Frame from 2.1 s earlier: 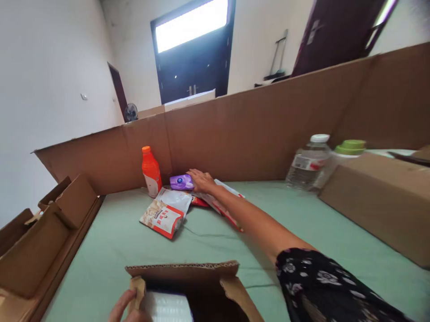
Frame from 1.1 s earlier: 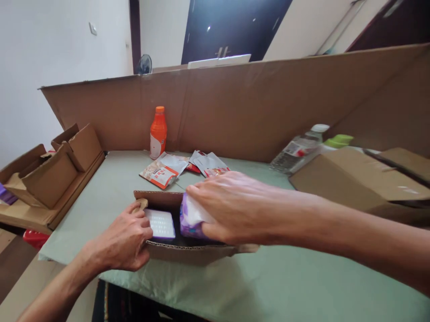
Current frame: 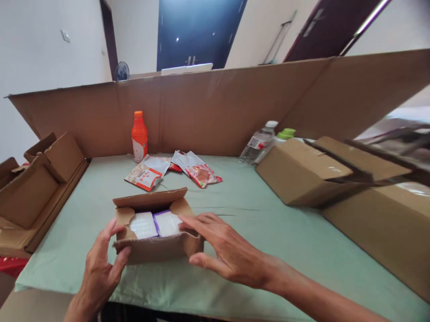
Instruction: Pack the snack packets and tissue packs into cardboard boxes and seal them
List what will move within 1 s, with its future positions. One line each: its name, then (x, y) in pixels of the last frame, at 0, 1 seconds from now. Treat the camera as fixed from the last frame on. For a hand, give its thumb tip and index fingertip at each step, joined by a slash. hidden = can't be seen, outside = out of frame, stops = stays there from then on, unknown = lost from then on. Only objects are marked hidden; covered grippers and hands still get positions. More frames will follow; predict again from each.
small taped cardboard box: (158, 229) (196, 220)
left hand: (124, 246)/(115, 218) (169, 228)/(185, 213)
right hand: (195, 254)/(180, 219) (228, 251)/(214, 217)

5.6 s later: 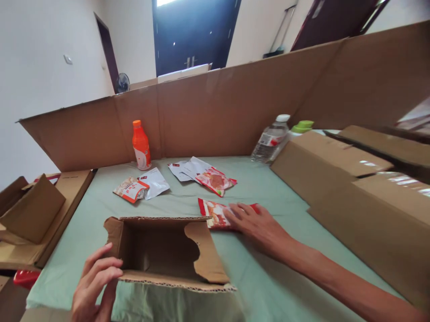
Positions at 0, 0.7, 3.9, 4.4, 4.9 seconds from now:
long cardboard box: (165, 253) (162, 256) hidden (190, 291) (190, 291)
red snack packet: (222, 215) (231, 185) (186, 274) stops
white and maroon snack pouch: (196, 168) hidden (200, 156) (169, 218) (190, 205)
right hand: (242, 222)/(221, 212) (196, 224)/(193, 223) (189, 147)/(190, 143) (218, 205)/(211, 204) (229, 226)/(220, 246)

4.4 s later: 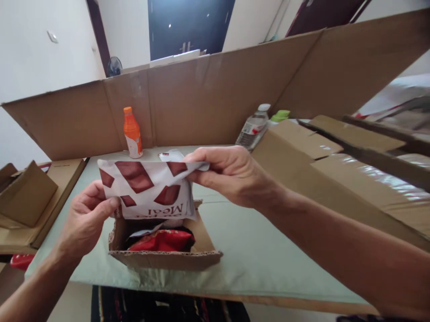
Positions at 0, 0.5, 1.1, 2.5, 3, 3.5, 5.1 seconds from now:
long cardboard box: (163, 243) (163, 243) (166, 240) (159, 231) (264, 229) (298, 200) hidden
white and maroon snack pouch: (149, 189) (170, 183) (144, 232) hidden hidden hidden hidden
pink snack packet: (205, 165) (205, 165) (205, 165) (205, 165) (205, 165) (208, 164) (151, 191)
left hand: (121, 198)/(117, 184) (126, 226)/(120, 200) (133, 260)/(140, 269) unknown
right hand: (189, 174)/(184, 174) (199, 194)/(192, 211) (177, 235)/(166, 236) (195, 259)/(168, 217) (284, 255)/(267, 221) (303, 230)/(313, 206) (175, 169)/(175, 173)

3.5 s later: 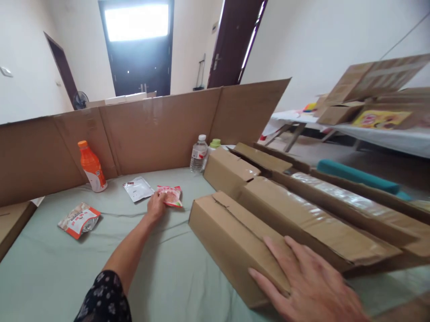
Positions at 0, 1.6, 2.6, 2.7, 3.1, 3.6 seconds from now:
long cardboard box: (242, 246) hidden (220, 260) stops
pink snack packet: (171, 196) (119, 234) (126, 240) (131, 240) (153, 249) hidden
left hand: (172, 202)/(168, 196) outside unknown
right hand: (258, 269)/(258, 239) (142, 203)/(142, 208) (118, 241)/(125, 225) (123, 241)/(131, 227) (145, 248)/(141, 233) unknown

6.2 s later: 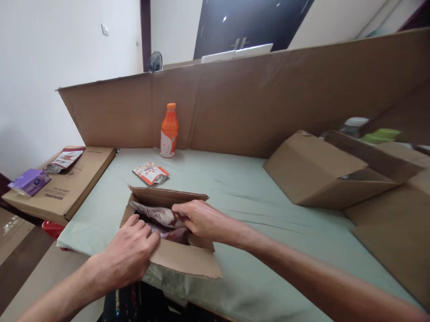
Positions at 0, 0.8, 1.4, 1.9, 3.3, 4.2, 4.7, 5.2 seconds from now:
white and maroon snack pouch: (156, 215) (163, 219) (163, 219) (163, 219) (163, 219) hidden hidden hidden
orange and white nut packet: (150, 174) (150, 174) (151, 173) (219, 182) (149, 207) hidden hidden hidden
small cardboard box with shiny tape: (171, 233) (174, 231) (176, 231) (171, 234) (171, 222) (170, 218) (160, 215) (236, 225)
left hand: (145, 252)/(152, 247) (156, 248)/(156, 242) (153, 245)/(157, 241) (144, 257)/(153, 247) (127, 240)/(143, 235) (138, 209)/(145, 206) (130, 219)/(139, 203) (193, 214)/(214, 202)

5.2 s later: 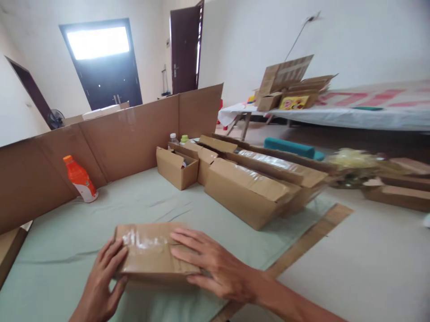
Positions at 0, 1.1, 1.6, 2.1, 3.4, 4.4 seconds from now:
small cardboard box with shiny tape: (156, 255) (223, 211) stops
left hand: (123, 273)/(130, 249) (134, 310)/(134, 283) outside outside/(118, 317) outside outside

